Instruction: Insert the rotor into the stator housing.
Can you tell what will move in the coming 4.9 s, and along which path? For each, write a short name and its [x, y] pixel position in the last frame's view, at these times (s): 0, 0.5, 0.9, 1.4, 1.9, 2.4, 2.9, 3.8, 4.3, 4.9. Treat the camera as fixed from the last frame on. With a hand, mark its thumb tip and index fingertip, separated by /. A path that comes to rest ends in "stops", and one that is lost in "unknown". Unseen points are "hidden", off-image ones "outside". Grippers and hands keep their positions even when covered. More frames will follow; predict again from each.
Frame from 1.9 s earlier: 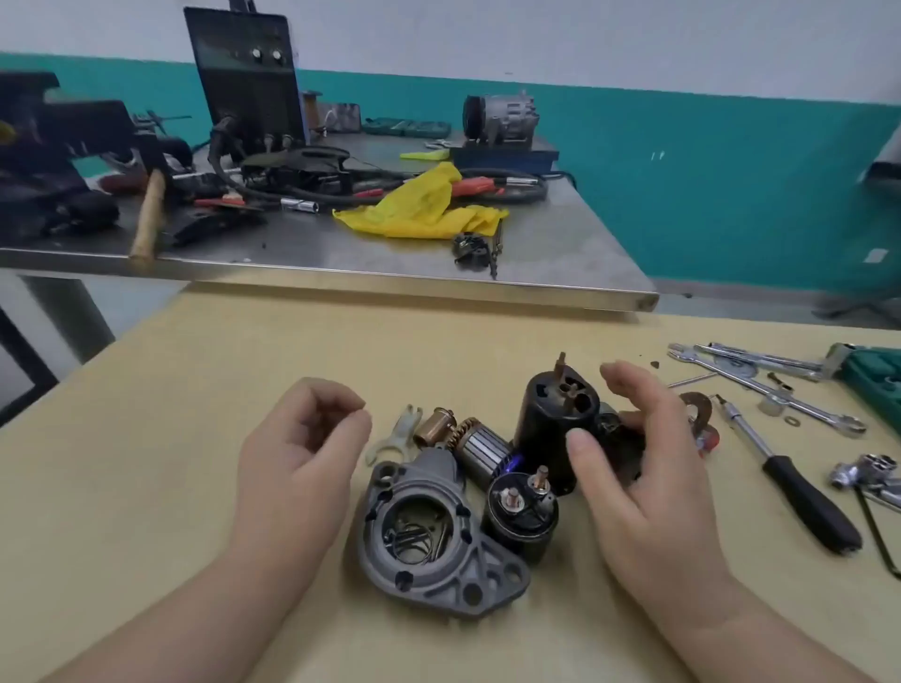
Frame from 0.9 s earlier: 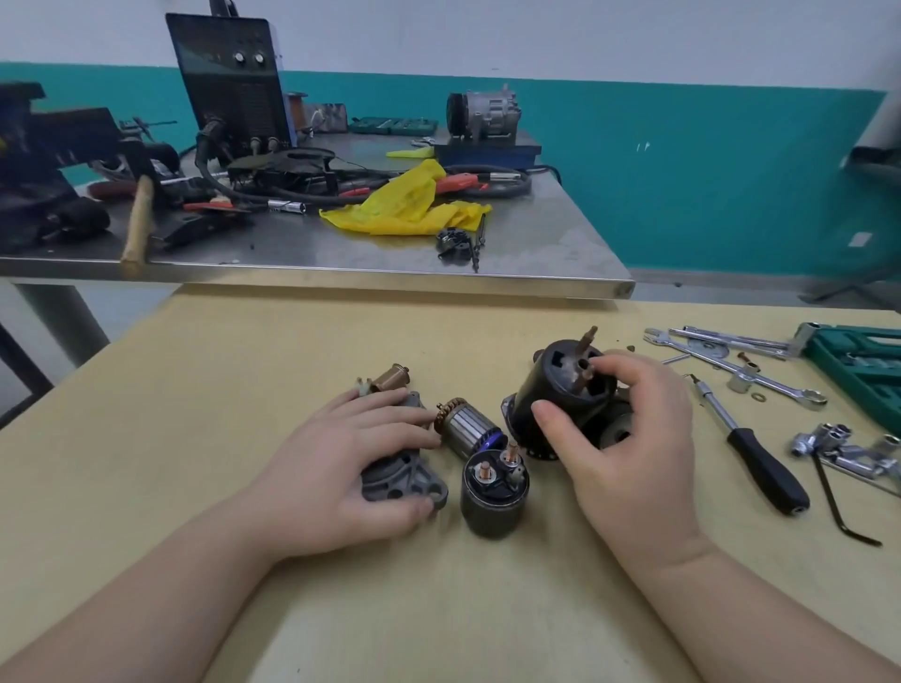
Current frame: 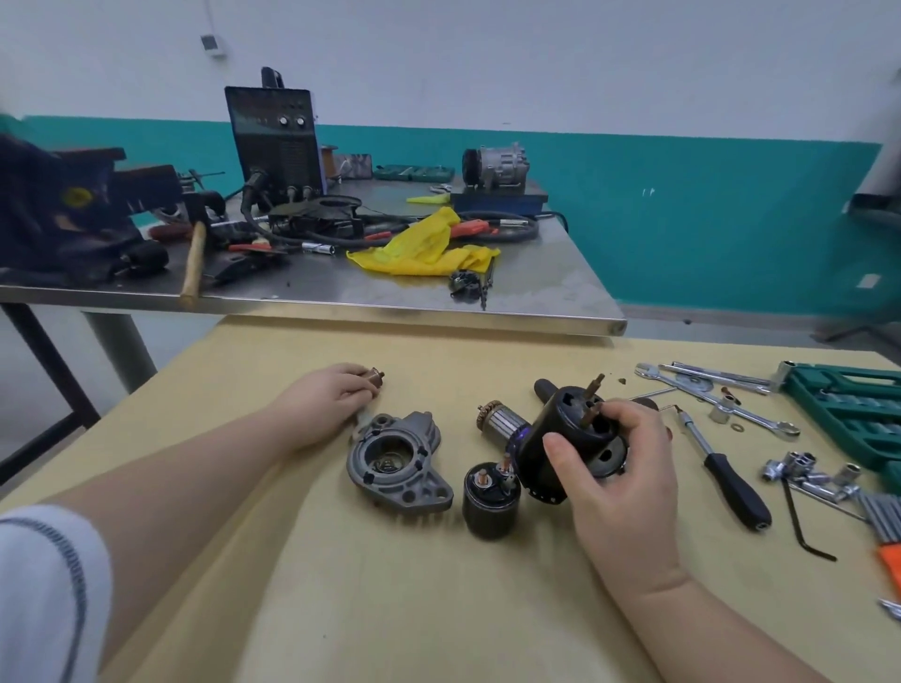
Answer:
black cylindrical stator housing: [563, 439] [560, 444] [564, 447] [556, 468] [553, 466] [555, 465] [553, 466] [553, 471] stops
rotor with blue ring: [505, 425] [505, 425] [505, 425] [505, 425] [505, 425] [505, 425] [505, 425] [531, 424] [499, 425] [498, 431]
grey cast front end cap: [397, 462] [397, 462] [397, 462] [397, 462] [399, 461] [415, 468] [422, 385] [398, 376] stops
gear assembly with ring bracket: [610, 453] [610, 453] [610, 453] [610, 453] [610, 453] [610, 453] [610, 453] [610, 453] [610, 453] [545, 384]
small copper-colored plunger: [373, 377] [326, 405] [304, 402] hidden hidden hidden [301, 418] stops
pale plastic fork lever: [362, 420] [362, 420] [362, 420] [335, 448] [332, 450] stops
left hand: [367, 393]/[375, 398] [339, 412]/[314, 405] [314, 406]/[312, 391] [328, 447]/[351, 438] [363, 487]/[408, 420] [378, 500]/[444, 460] [413, 418]/[434, 369] [520, 437]/[516, 414] [541, 387]/[537, 374] [488, 454]/[512, 406]
right hand: [557, 441]/[591, 411] [557, 443]/[589, 415] [558, 444]/[594, 414] [534, 468]/[570, 442] [532, 469]/[567, 442] [532, 463]/[567, 438] [533, 462]/[568, 438] [541, 472]/[571, 442] [630, 402]/[636, 371] [558, 344]/[559, 352]

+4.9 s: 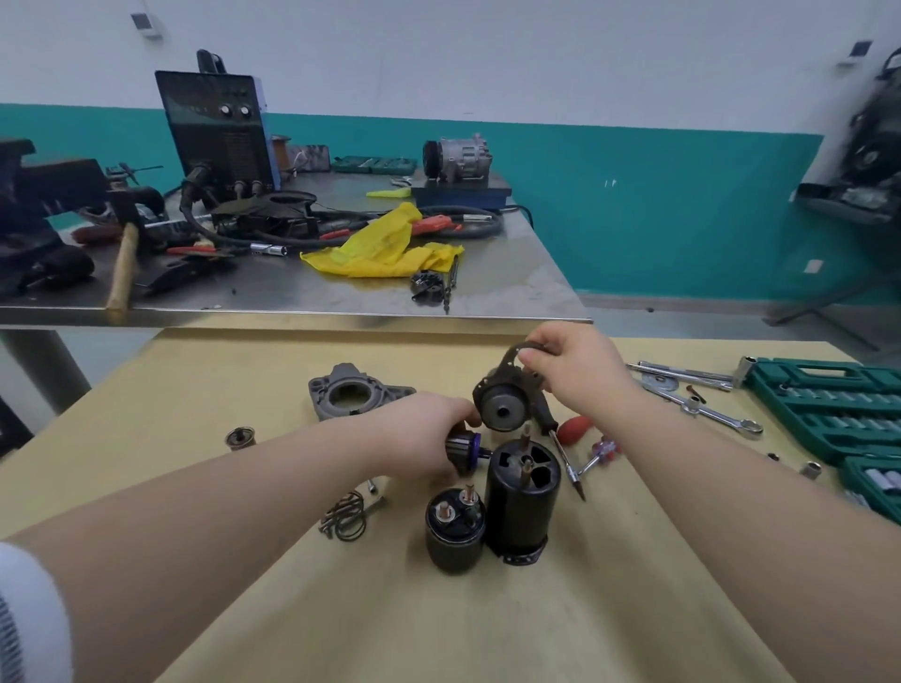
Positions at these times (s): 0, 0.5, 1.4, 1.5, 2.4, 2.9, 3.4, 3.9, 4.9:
black cylindrical stator housing: [521, 500] [521, 500] [516, 501] [517, 497] [571, 465] [547, 468] [526, 494] [540, 486] [588, 447]
rotor with blue ring: [462, 449] [450, 454] [450, 454] [450, 454] [458, 438] [480, 528] [464, 560] [485, 546] [425, 515]
left hand: [453, 472]/[477, 418] [484, 394]/[494, 379] [437, 435]/[443, 428] [442, 479]/[445, 456] [456, 459]/[460, 428] [505, 604]/[516, 512] [486, 616]/[465, 513] [524, 608]/[475, 491] [442, 558]/[419, 487]
right hand: [522, 352]/[523, 362] [532, 406]/[542, 359] [510, 468]/[523, 420] [495, 486]/[516, 427] [615, 434]/[590, 436] [592, 444]/[526, 452] [557, 462]/[512, 472] [578, 458]/[509, 464] [643, 427]/[587, 425]

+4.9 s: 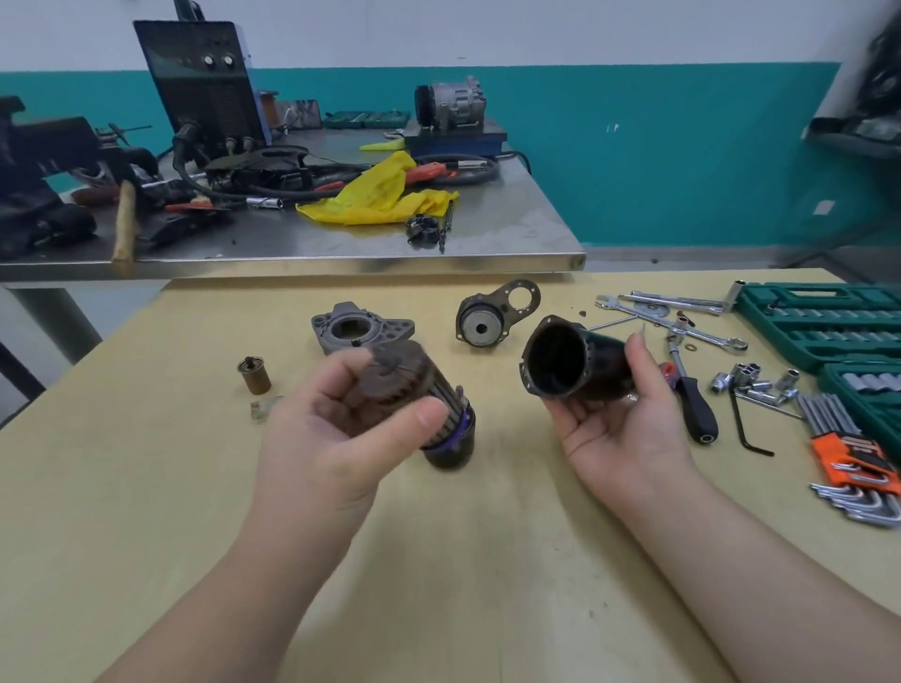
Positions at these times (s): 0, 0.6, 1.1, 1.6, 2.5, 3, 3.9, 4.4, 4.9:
black cylindrical stator housing: [577, 362] [568, 374] [566, 375] [563, 378] [561, 364] [554, 374] [567, 367] [565, 366] [582, 362]
rotor with blue ring: [418, 393] [467, 502] [461, 506] [441, 486] [537, 301] [546, 320] [554, 322] [554, 327] [572, 336]
left hand: [432, 417]/[412, 367] [508, 532]/[481, 463] [416, 525]/[401, 526] [389, 463]/[382, 516] [531, 234]/[505, 275] [535, 247]/[507, 286] [538, 263]/[513, 294] [543, 275]/[509, 304] [562, 290]/[524, 319]
right hand: [624, 328]/[576, 339] [603, 337]/[573, 346] [599, 339]/[575, 348] [591, 343]/[572, 351] [602, 353]/[523, 370] [592, 357]/[510, 377] [613, 351]/[525, 364] [612, 349]/[529, 365] [621, 334]/[546, 360]

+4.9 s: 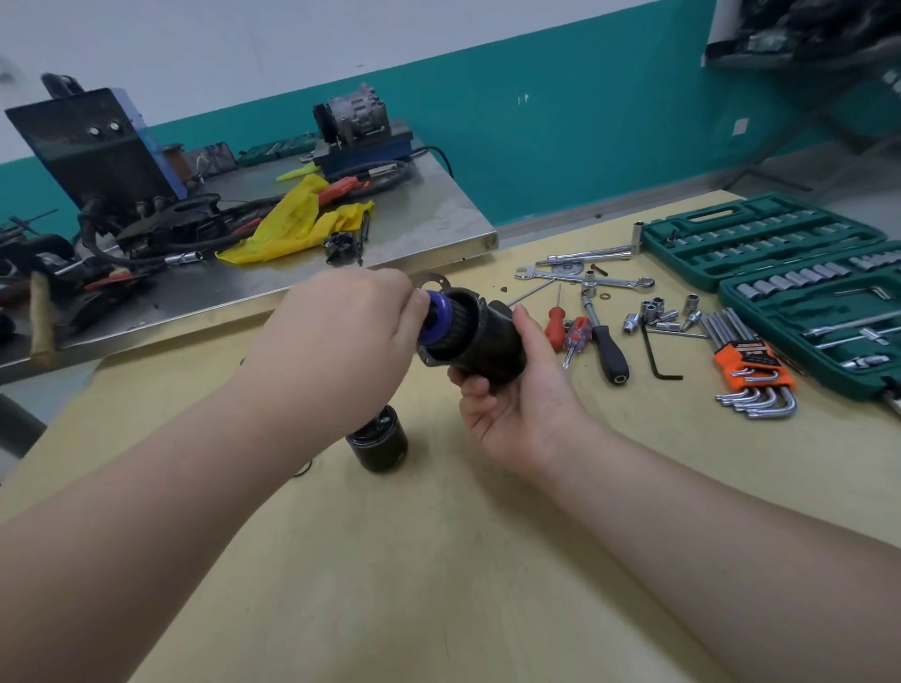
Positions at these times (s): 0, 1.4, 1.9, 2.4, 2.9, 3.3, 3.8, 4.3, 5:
black cylindrical stator housing: [483, 339] [384, 444] [371, 456] [391, 462] [394, 468] [390, 475] [388, 477] [391, 477] [399, 476]
rotor with blue ring: [445, 321] [411, 411] [410, 423] [406, 430] [408, 440] [376, 442] [379, 444] [374, 451] [365, 434]
left hand: [417, 282]/[393, 318] [452, 457]/[410, 401] [437, 471]/[387, 412] [439, 486]/[406, 427] [453, 491]/[413, 420] [446, 497]/[421, 436] [452, 495]/[417, 432] [453, 495]/[415, 430] [451, 499]/[424, 437]
right hand: [508, 305]/[453, 346] [449, 346]/[442, 361] [435, 356]/[480, 399] [416, 358]/[466, 387] [406, 357]/[463, 390] [331, 336]/[389, 355] [339, 335]/[410, 360] [331, 347]/[398, 372] [322, 323]/[383, 347]

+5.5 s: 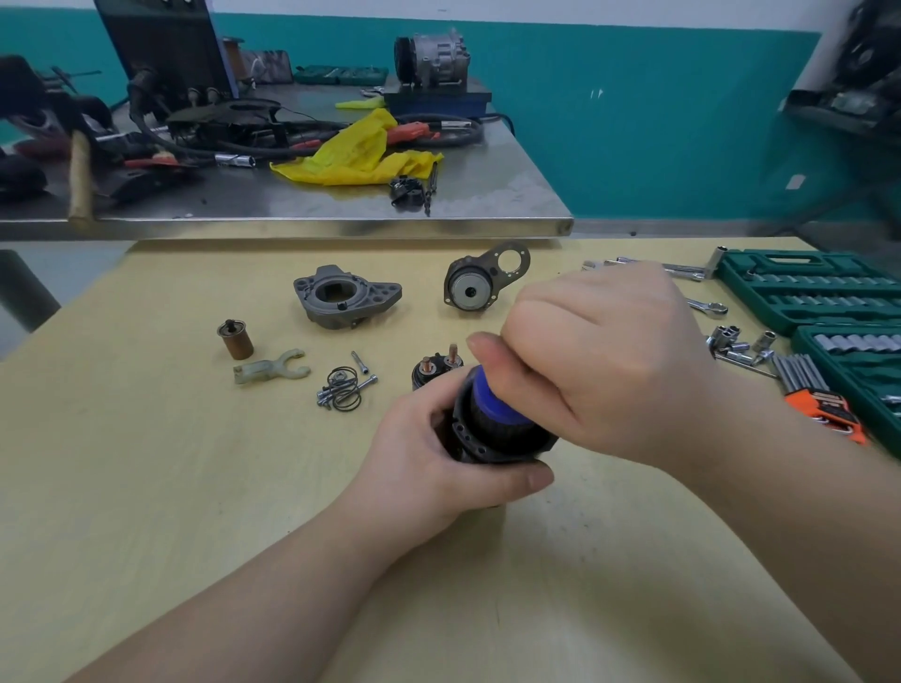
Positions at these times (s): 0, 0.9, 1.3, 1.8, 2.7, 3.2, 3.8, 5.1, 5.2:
black cylindrical stator housing: [490, 434] [500, 445] [499, 445] [497, 447] [489, 437] [497, 441] [512, 455] [525, 459] [525, 457]
rotor with blue ring: [500, 408] [513, 389] [509, 406] [522, 423] [504, 411] [506, 402] [520, 427] [558, 421] [556, 419]
left hand: [548, 473]/[524, 413] [557, 479]/[537, 402] [554, 480]/[537, 404] [557, 483]/[537, 409] [549, 471]/[527, 404] [552, 477]/[532, 406] [562, 490]/[538, 420] [579, 497]/[562, 429] [581, 497]/[561, 428]
right hand: [487, 295]/[541, 346] [517, 261]/[577, 309] [509, 293]/[561, 338] [507, 312]/[562, 351] [489, 291]/[548, 341] [516, 289]/[573, 340] [470, 308]/[539, 342] [602, 301]/[613, 365] [581, 305]/[604, 366]

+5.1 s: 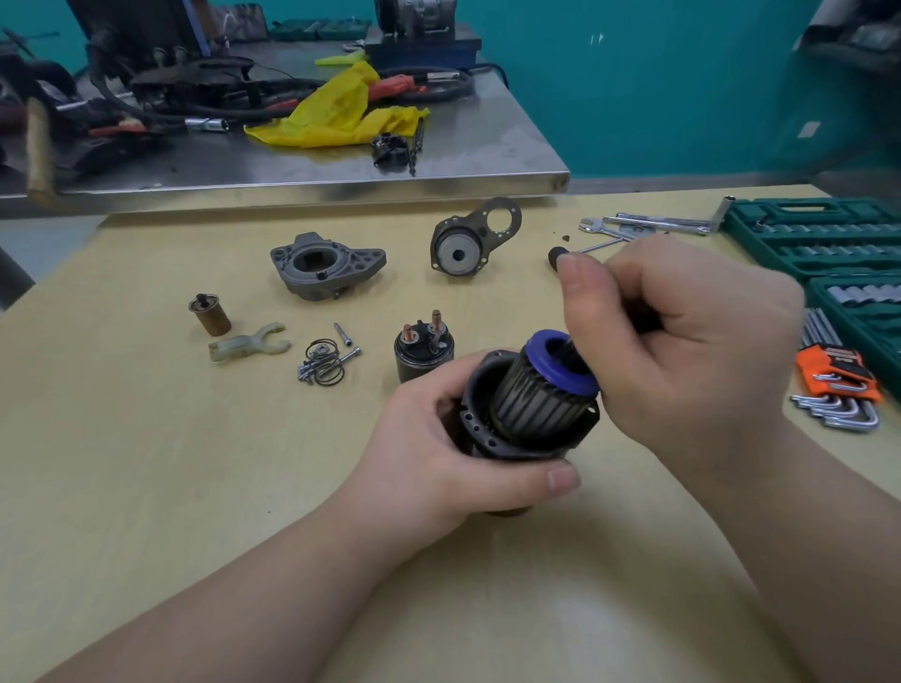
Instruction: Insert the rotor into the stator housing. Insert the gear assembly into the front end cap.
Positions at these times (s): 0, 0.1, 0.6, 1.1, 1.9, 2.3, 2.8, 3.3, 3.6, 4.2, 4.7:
black cylindrical stator housing: [510, 430] [510, 427] [509, 407] [407, 348] [383, 324] [376, 339] [411, 387] [416, 384] [444, 401] [450, 362] [478, 321]
rotor with blue ring: [545, 387] [542, 385] [506, 420] hidden hidden [369, 352] [403, 391] [413, 391] [436, 396] [469, 362] [478, 331]
black solenoid with copper terminals: [424, 351] [424, 351] [424, 351] hidden hidden hidden [465, 325] [548, 304] [538, 296] stops
dark coil spring: [324, 362] [324, 362] [324, 362] [324, 362] [324, 362] [324, 362] [324, 362] [324, 362] [324, 362] [324, 362] [305, 335]
left hand: [569, 469]/[551, 396] [571, 469]/[550, 395] [556, 463]/[537, 369] [361, 284]/[436, 285] [322, 263]/[388, 274] [444, 394]/[403, 299] [477, 434]/[423, 326] [486, 431]/[430, 338] [489, 451]/[461, 330] [316, 346]/[305, 297] [316, 336]/[307, 304]
right hand: [591, 250]/[606, 324] [567, 256]/[595, 325] [622, 215]/[607, 296] [482, 352]/[474, 369] [434, 385]/[438, 419] [459, 373]/[457, 336] [452, 351]/[470, 313] [540, 302]/[558, 254] [460, 374]/[448, 352] [489, 345]/[473, 320] [508, 333]/[503, 298]

